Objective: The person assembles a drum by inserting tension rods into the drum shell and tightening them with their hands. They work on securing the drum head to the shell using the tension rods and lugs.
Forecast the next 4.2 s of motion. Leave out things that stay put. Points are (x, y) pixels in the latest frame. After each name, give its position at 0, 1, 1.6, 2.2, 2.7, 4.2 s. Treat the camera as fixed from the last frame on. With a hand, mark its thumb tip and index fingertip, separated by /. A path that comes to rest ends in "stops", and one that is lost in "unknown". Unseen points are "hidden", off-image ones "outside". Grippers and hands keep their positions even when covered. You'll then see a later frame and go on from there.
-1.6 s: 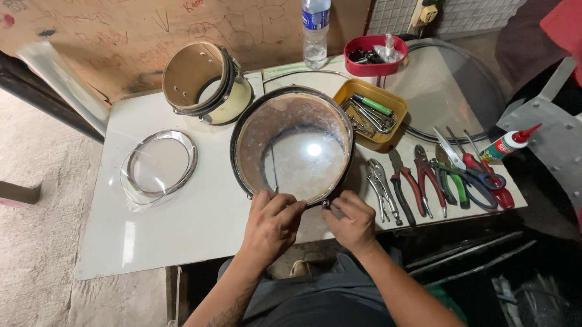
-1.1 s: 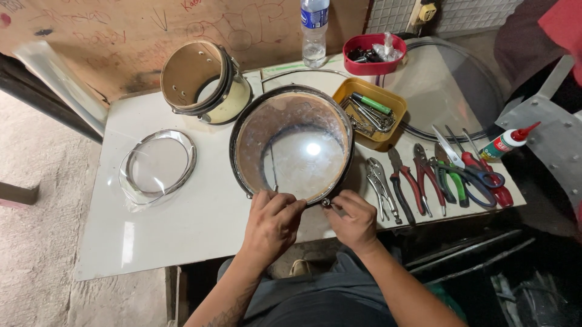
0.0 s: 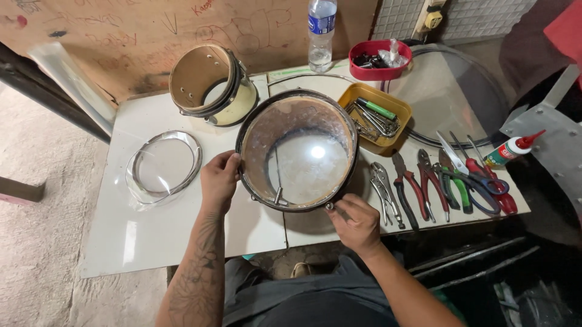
large drum with clear head and black hoop: (297, 151) (282, 158) (270, 157) (283, 151) (287, 143) (287, 143)
metal tension rod: hidden hidden hidden hidden (390, 122) (353, 203)
left hand: (237, 155)/(236, 154) (228, 180)/(213, 173) (233, 198)/(214, 195) (256, 196)/(234, 188) (255, 189)/(245, 184) (348, 213)/(345, 210)
right hand: (327, 205)/(330, 208) (337, 199)/(337, 198) (386, 117)/(384, 114) (386, 135)/(384, 134) (392, 124)/(392, 120) (367, 188)/(359, 184)

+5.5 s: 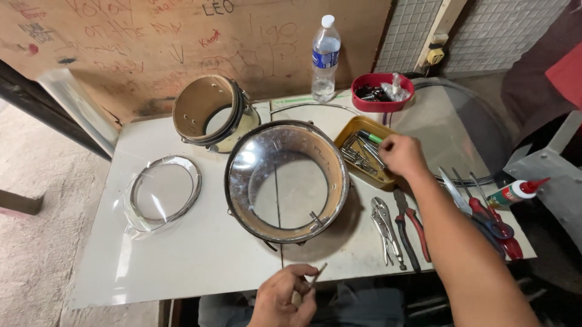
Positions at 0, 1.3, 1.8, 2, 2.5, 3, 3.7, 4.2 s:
metal tension rod: (317, 275) (302, 260) (306, 257) (306, 254) (306, 246) stops
left hand: (313, 289)/(301, 295) (302, 271)/(296, 276) (296, 264)/(292, 272) (296, 255)/(299, 253) (298, 246)/(299, 252) (300, 250)/(301, 251) (298, 252)/(302, 250) (296, 254)/(302, 249)
right hand: (379, 152)/(380, 149) (308, 273)/(306, 255) (309, 271)/(307, 251) (318, 264)/(318, 254) (309, 254)/(311, 247) (305, 249)/(309, 244) stops

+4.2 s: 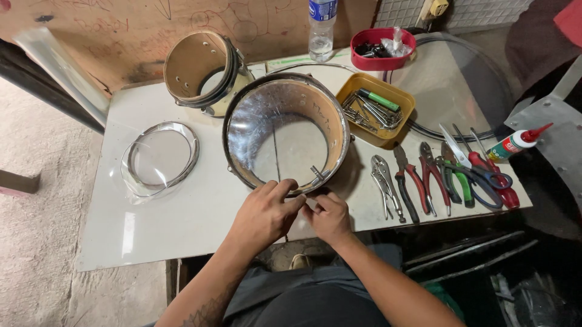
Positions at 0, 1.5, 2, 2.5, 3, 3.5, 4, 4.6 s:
left hand: (296, 203)/(302, 199) (269, 177)/(237, 173) (268, 178)/(237, 173) (269, 179)/(237, 173) (267, 178)/(237, 173) (268, 178)/(235, 173) (269, 178)/(235, 172) (311, 186)/(317, 178)
right hand: (303, 205)/(307, 198) (335, 185)/(335, 182) (336, 182)/(337, 179) (336, 182)/(335, 179) (334, 182)/(333, 181) (322, 187)/(329, 178) (333, 190)/(332, 184) (331, 185)/(331, 182)

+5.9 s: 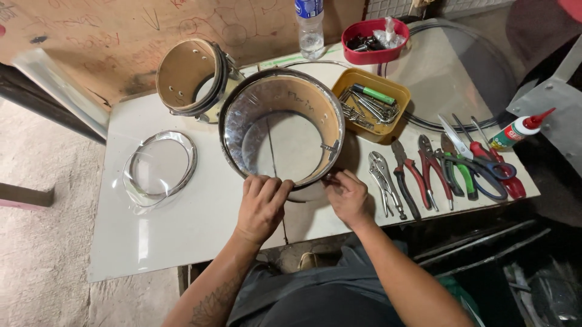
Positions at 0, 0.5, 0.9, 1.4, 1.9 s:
large drum with clear head and black hoop: (282, 129) (276, 129) (268, 138) (265, 147) (263, 146)
left hand: (280, 187)/(290, 185) (280, 186)/(292, 181) (294, 191)/(304, 181) (304, 200)/(305, 180) (307, 204)/(305, 179)
right hand: (327, 188)/(326, 181) (327, 178)/(327, 172) (327, 171)/(323, 164) (334, 170)/(332, 154) (332, 156)/(331, 152)

